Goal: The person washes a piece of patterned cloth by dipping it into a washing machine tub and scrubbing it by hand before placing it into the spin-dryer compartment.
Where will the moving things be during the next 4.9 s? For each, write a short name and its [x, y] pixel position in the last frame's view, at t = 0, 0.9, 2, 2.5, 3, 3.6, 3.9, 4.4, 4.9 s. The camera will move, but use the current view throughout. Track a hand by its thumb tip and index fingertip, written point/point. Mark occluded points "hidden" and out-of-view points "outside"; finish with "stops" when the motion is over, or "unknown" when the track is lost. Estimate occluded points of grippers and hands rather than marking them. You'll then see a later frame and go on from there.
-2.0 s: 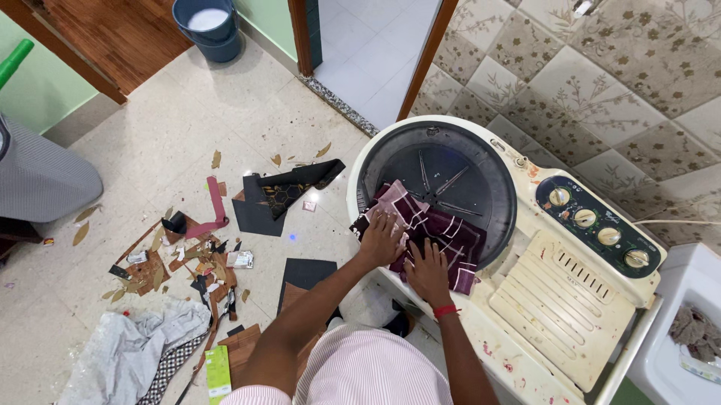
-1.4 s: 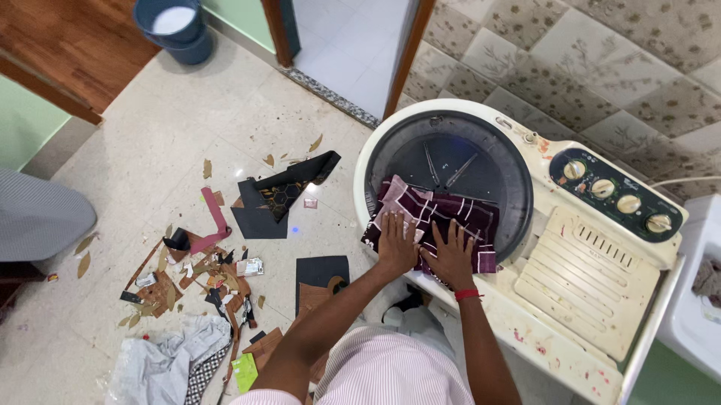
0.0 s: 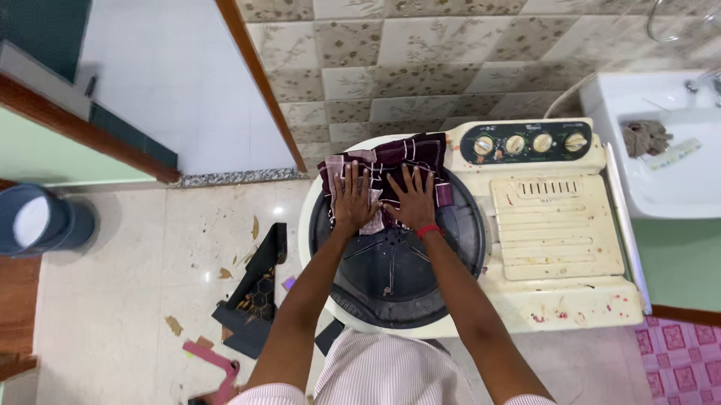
maroon patterned cloth: [385, 180] [377, 237] [432, 260] [415, 194] [386, 264] [405, 238] [382, 268] [369, 233] [370, 248]
left hand: [380, 203]/[364, 171] [372, 259]/[357, 231] [424, 279]/[412, 246] [405, 216]/[394, 184] [379, 290]/[362, 258] [395, 257]/[385, 226] [374, 292]/[361, 262] [340, 338]/[344, 300] [315, 349]/[319, 305]
right hand: [383, 206]/[388, 177] [373, 266]/[376, 236] [429, 282]/[438, 255] [410, 225]/[418, 193] [380, 300]/[387, 264] [392, 268]/[405, 235] [375, 300]/[384, 266] [362, 266]/[371, 234] [364, 278]/[375, 244]

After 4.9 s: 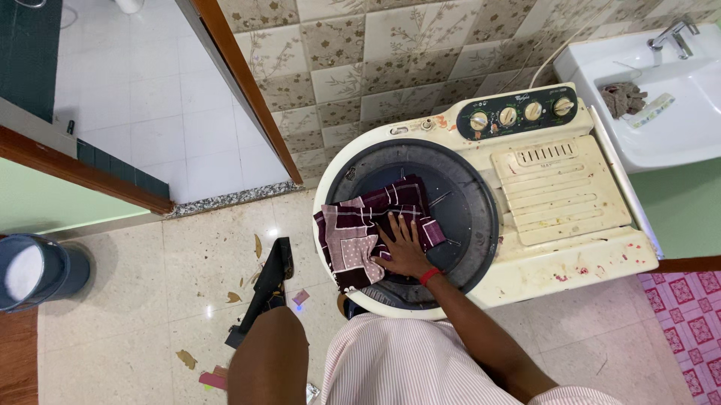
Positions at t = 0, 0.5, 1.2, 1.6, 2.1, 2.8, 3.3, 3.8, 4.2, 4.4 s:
maroon patterned cloth: [375, 231] [391, 236] [369, 248] [367, 212] [368, 207] [393, 209] [415, 214] [435, 228] [438, 242] [442, 241]
left hand: [358, 282]/[356, 239] [356, 273]/[352, 234] [360, 269]/[347, 244] [355, 229]/[345, 206] [361, 229]/[350, 205] [384, 233]/[374, 210] [406, 231]/[398, 203] [426, 255]/[415, 230] [431, 269]/[416, 245] [433, 264]/[418, 242]
right hand: [374, 260]/[379, 226] [385, 266]/[391, 231] [368, 276]/[372, 242] [362, 239]/[368, 205] [368, 238]/[370, 205] [389, 244]/[391, 210] [408, 245]/[418, 207] [435, 266]/[438, 230] [444, 279]/[442, 243] [449, 274]/[449, 242]

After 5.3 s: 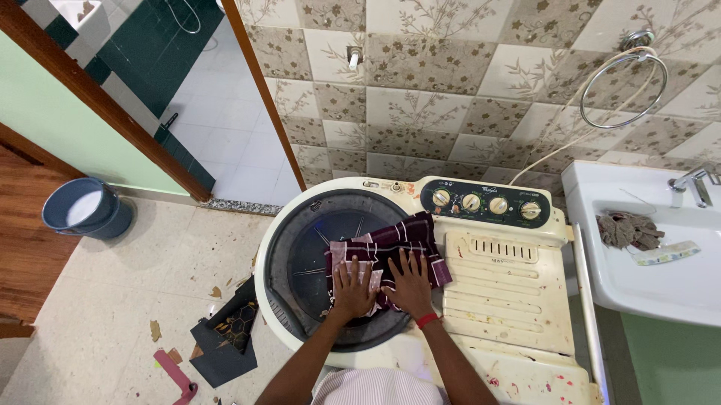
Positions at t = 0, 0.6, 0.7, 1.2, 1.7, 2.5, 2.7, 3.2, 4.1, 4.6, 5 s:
maroon patterned cloth: [386, 262] [382, 289] [386, 284] [380, 326] [381, 264] [371, 293] [350, 308] [339, 281] [327, 282] [323, 275] [311, 285]
left hand: [378, 287]/[369, 261] [373, 315]/[364, 289] [376, 307]/[367, 282] [369, 345]/[360, 318] [373, 284]/[361, 256] [362, 307]/[354, 280] [337, 325]/[333, 296] [325, 293]/[326, 267] [310, 295]/[312, 270] [299, 291]/[303, 267] [293, 304]/[293, 278]
right hand: [384, 288]/[391, 259] [381, 314]/[385, 294] [381, 311]/[386, 291] [376, 356]/[381, 323] [374, 280]/[382, 252] [362, 304]/[371, 278] [339, 323]/[353, 297] [326, 292]/[340, 270] [315, 297]/[331, 275] [312, 291]/[327, 269] [303, 304]/[319, 280]

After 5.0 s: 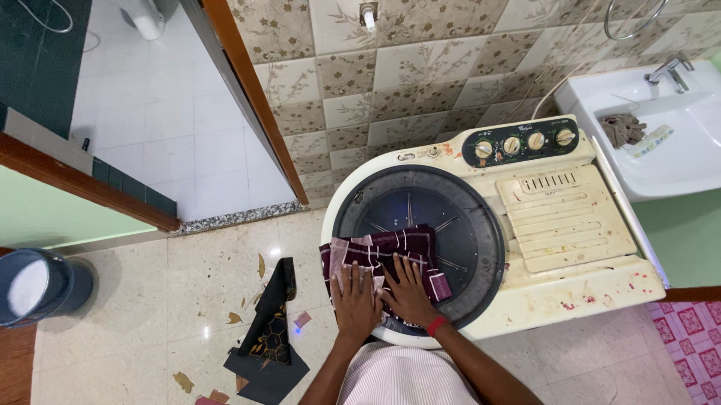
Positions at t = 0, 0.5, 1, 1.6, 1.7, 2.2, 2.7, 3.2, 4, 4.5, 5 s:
maroon patterned cloth: [383, 270] [384, 218] [434, 223] [435, 207] [433, 213] [416, 232] [397, 198] [399, 242] [405, 259] [463, 295] [518, 280]
left hand: [377, 294]/[367, 269] [378, 241]/[371, 216] [429, 248]/[415, 217] [437, 237]/[411, 197] [438, 242]/[410, 205] [426, 260]/[398, 238] [399, 225]/[379, 196] [395, 267]/[382, 236] [397, 295]/[385, 257] [445, 331]/[436, 291] [497, 308]/[487, 258]
right hand: [380, 291]/[384, 263] [380, 238]/[385, 213] [426, 244]/[432, 217] [433, 230]/[435, 201] [433, 236]/[434, 208] [418, 257]/[409, 230] [393, 221]/[393, 194] [394, 262]/[399, 233] [395, 287]/[403, 257] [449, 316]/[466, 289] [508, 297]/[531, 277]

